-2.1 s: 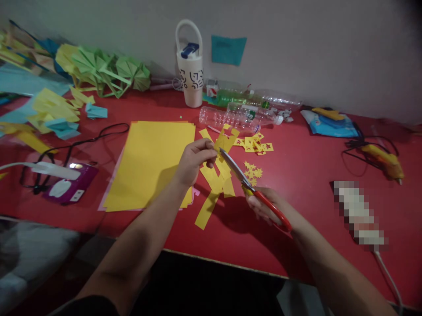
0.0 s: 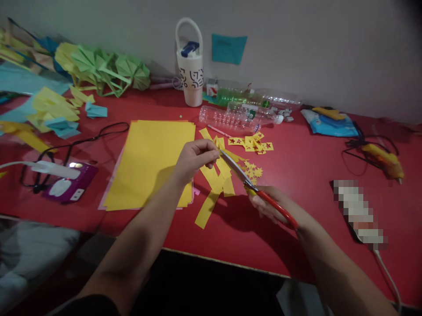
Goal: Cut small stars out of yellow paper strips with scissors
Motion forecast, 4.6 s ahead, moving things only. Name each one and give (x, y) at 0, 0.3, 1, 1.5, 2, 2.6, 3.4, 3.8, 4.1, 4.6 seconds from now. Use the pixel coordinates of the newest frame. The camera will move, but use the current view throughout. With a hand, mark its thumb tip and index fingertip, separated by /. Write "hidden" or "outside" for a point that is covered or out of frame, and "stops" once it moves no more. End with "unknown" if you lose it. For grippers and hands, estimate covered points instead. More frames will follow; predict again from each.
red-handled scissors: (254, 187) (254, 187) (253, 187) (250, 187) (250, 189) (256, 180) (309, 161) (303, 160) (290, 162) (271, 173)
yellow paper strip with star cutouts: (230, 157) (230, 157) (233, 153) (234, 147) (234, 147) (232, 146) (232, 146) (274, 164) (295, 169) (250, 124)
left hand: (219, 154)/(216, 157) (219, 155)/(215, 158) (221, 153)/(216, 157) (221, 152)/(216, 158) (221, 151)/(217, 158) (222, 152)/(218, 157) (245, 172)/(242, 177) (247, 166)/(243, 165) (270, 173)/(259, 174) (240, 129)/(231, 130)
right hand: (247, 196)/(258, 206) (247, 197)/(260, 207) (245, 197)/(255, 206) (242, 197)/(251, 206) (240, 197)/(254, 208) (244, 188)/(249, 198) (280, 164)/(289, 186) (277, 164)/(286, 185) (265, 167)/(272, 180) (257, 183)/(269, 188)

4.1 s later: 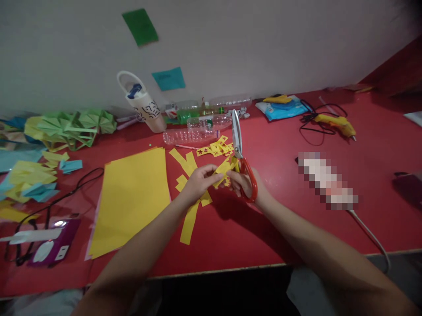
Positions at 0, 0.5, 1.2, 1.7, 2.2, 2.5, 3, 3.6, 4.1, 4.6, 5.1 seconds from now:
red-handled scissors: (241, 160) (228, 174) (225, 181) (223, 182) stops
yellow paper strip with star cutouts: (223, 171) (182, 144) (176, 154) (176, 152) (173, 155) (173, 153) (171, 155) (170, 155) (172, 158) (175, 156) (175, 156)
left hand: (227, 175)/(222, 178) (188, 147)/(183, 149) (192, 157)/(189, 159) (194, 157)/(190, 159) (192, 158)/(186, 161) (191, 158)/(186, 161) (191, 159)/(184, 161) (189, 160)/(183, 161) (189, 158)/(184, 166) (191, 159)/(187, 169) (191, 159)/(186, 169)
right hand: (221, 171)/(233, 179) (216, 188)/(233, 187) (215, 193)/(227, 196) (213, 192)/(226, 198) (212, 191)/(226, 199) (211, 192)/(227, 199) (210, 194)/(228, 199) (210, 194)/(229, 198) (211, 191)/(228, 197) (214, 192)/(227, 200) (213, 190)/(225, 201)

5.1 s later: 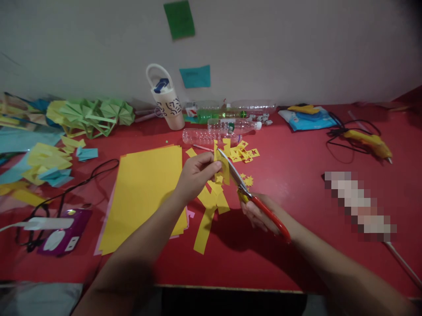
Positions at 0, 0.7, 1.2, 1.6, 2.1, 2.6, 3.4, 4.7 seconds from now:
yellow paper strip with star cutouts: (222, 162) (222, 162) (215, 162) (208, 160) (213, 155) (201, 156) (197, 154) (195, 153)
left hand: (222, 164)/(214, 174) (221, 164)/(214, 174) (217, 160)/(213, 168) (214, 152)/(209, 152) (231, 162)/(223, 173) (215, 155)/(214, 163) (211, 158)/(208, 168) (210, 160)/(204, 168)

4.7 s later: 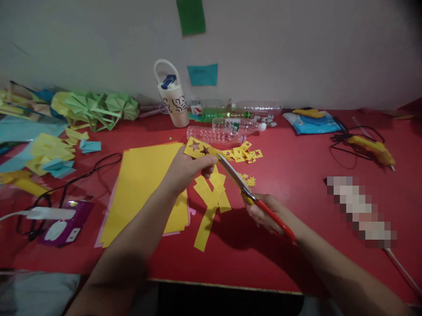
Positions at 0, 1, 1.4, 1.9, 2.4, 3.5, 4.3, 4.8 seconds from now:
yellow paper strip with star cutouts: (202, 150) (210, 158) (210, 158) (211, 159) (209, 159) (202, 144) (208, 148) (209, 147)
left hand: (216, 158)/(210, 166) (230, 160)/(219, 167) (229, 160)/(220, 167) (228, 159)/(221, 167) (224, 158)/(219, 167) (217, 153)/(218, 157) (219, 160)/(220, 162) (217, 161)/(216, 162)

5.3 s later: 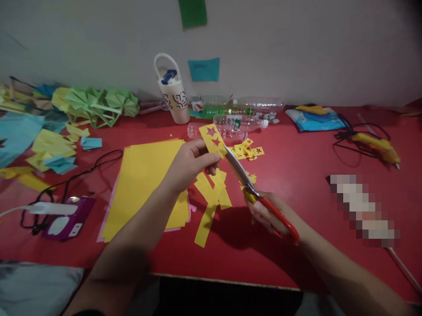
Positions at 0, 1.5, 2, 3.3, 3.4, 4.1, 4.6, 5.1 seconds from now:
red-handled scissors: (256, 193) (255, 194) (254, 194) (242, 184) stops
yellow paper strip with star cutouts: (214, 140) (221, 137) (219, 136) (196, 127) (195, 126) (192, 122) stops
left hand: (221, 155)/(215, 159) (221, 154)/(214, 158) (220, 154)/(213, 158) (200, 147)/(187, 153) (200, 146)/(187, 154) (203, 143)/(199, 144) (199, 143)/(197, 142) (197, 144)/(195, 144)
right hand: (249, 201)/(256, 213) (244, 207)/(258, 213) (246, 204)/(258, 213) (229, 198)/(247, 202) (229, 197)/(247, 202) (236, 193)/(246, 200) (230, 197)/(245, 202) (230, 194)/(246, 200)

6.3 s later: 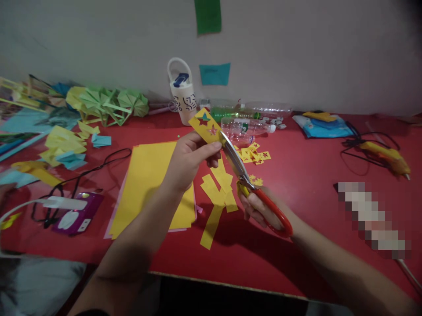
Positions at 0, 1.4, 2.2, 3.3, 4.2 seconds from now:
yellow paper strip with star cutouts: (207, 127) (218, 126) (224, 132) (228, 138) (227, 141)
left hand: (223, 144)/(218, 148) (209, 137)/(203, 142) (211, 141)/(205, 145) (214, 145)/(206, 149) (212, 148)/(206, 153)

